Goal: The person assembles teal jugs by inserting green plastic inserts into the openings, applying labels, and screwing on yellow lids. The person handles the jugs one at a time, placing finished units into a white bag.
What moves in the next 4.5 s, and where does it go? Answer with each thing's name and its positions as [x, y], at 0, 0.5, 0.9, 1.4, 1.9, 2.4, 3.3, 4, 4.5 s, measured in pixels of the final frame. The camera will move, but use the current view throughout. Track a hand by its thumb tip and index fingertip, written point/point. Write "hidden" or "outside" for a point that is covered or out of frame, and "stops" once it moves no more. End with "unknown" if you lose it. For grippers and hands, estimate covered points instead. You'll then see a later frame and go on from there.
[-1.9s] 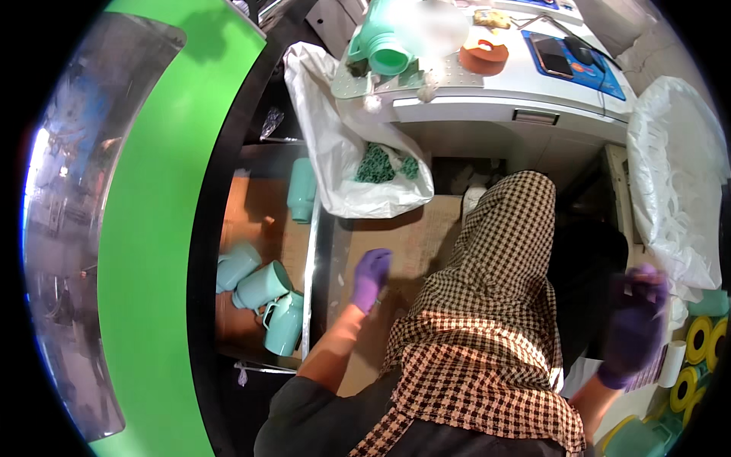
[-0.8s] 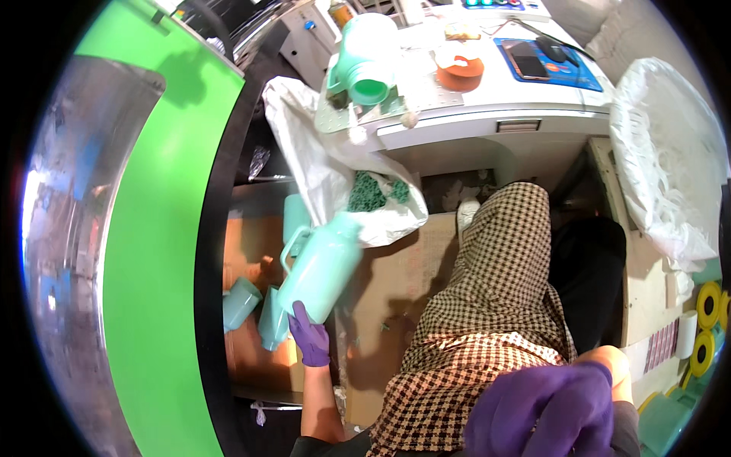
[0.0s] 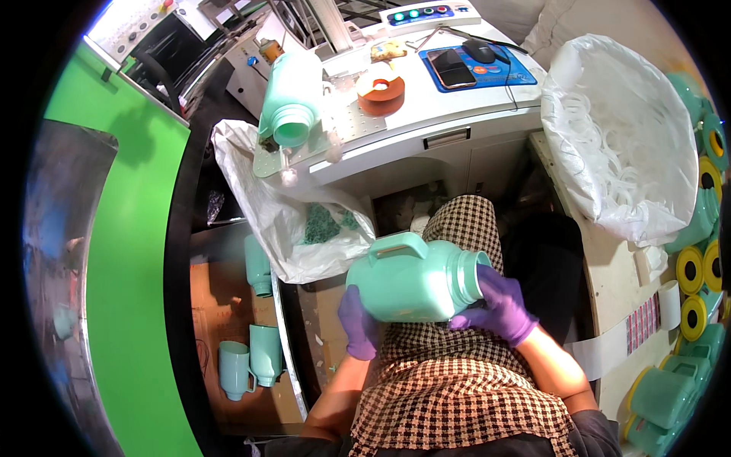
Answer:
teal jug: [413, 282] [411, 275] [416, 309] [352, 314] [379, 310] [372, 313] [394, 296] [395, 286] [400, 280]
left hand: [361, 288]/[363, 280] [380, 286]/[365, 269] [358, 297]/[358, 301] [416, 339]/[388, 291] [431, 334]/[421, 306] [400, 333]/[384, 319] [405, 310]/[389, 305] [404, 301]/[378, 277] [421, 294]/[392, 261]
right hand: [453, 328]/[459, 277] [450, 314]/[464, 283] [470, 361]/[485, 344] [424, 341]/[423, 321] [436, 340]/[437, 338] [345, 276]/[323, 253] [610, 147]/[618, 143] [586, 156]/[579, 132] [456, 296]/[461, 284]

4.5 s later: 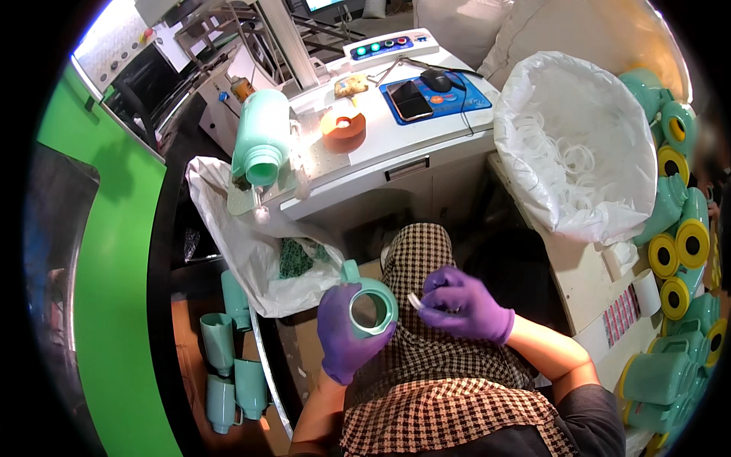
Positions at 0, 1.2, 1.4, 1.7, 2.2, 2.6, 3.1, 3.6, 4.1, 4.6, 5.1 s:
teal jug: [369, 306] [406, 302] [412, 275] [427, 286] [436, 293] [419, 289] [225, 312] [259, 133] [259, 132] [277, 138] [277, 138]
teal jug: [263, 135] [263, 135] [263, 135] [263, 135] [263, 135] [263, 135] [277, 118] [500, 336] [490, 334] [439, 329] [472, 315]
white plastic ring: [416, 302] [388, 310] hidden hidden hidden hidden hidden hidden hidden hidden hidden
small red label: hidden hidden hidden hidden [523, 279] [417, 245] hidden hidden hidden hidden hidden
left hand: [392, 318]/[361, 289] [411, 336]/[393, 290] [400, 344]/[401, 328] [386, 327]/[417, 341] [422, 366]/[431, 364] [401, 374]/[424, 362] [254, 372]/[216, 375] [295, 179]/[268, 161] [289, 172]/[268, 153] [354, 265]/[336, 185] [434, 273]/[433, 232]
right hand: [424, 316]/[428, 305] [396, 349]/[388, 335] [505, 329]/[510, 317] [604, 323]/[611, 319] [537, 274]/[533, 275] [438, 232]/[454, 221] [295, 160]/[289, 157] [547, 357]/[556, 332] [530, 355]/[537, 328] [437, 350]/[444, 326] outside

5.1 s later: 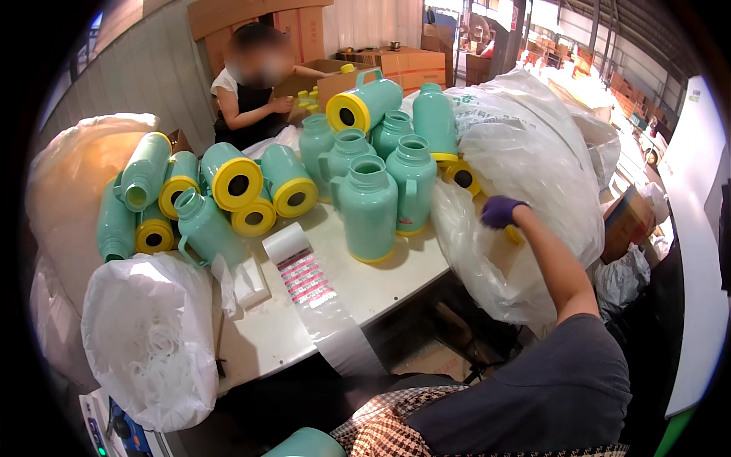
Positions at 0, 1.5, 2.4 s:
teal jug: [304, 446] outside [292, 107]
yellow screw-on base lid: [513, 231] [242, 409] [308, 143]
right hand: [483, 222]/[485, 226] [278, 420]/[233, 386] [306, 140]/[318, 116]

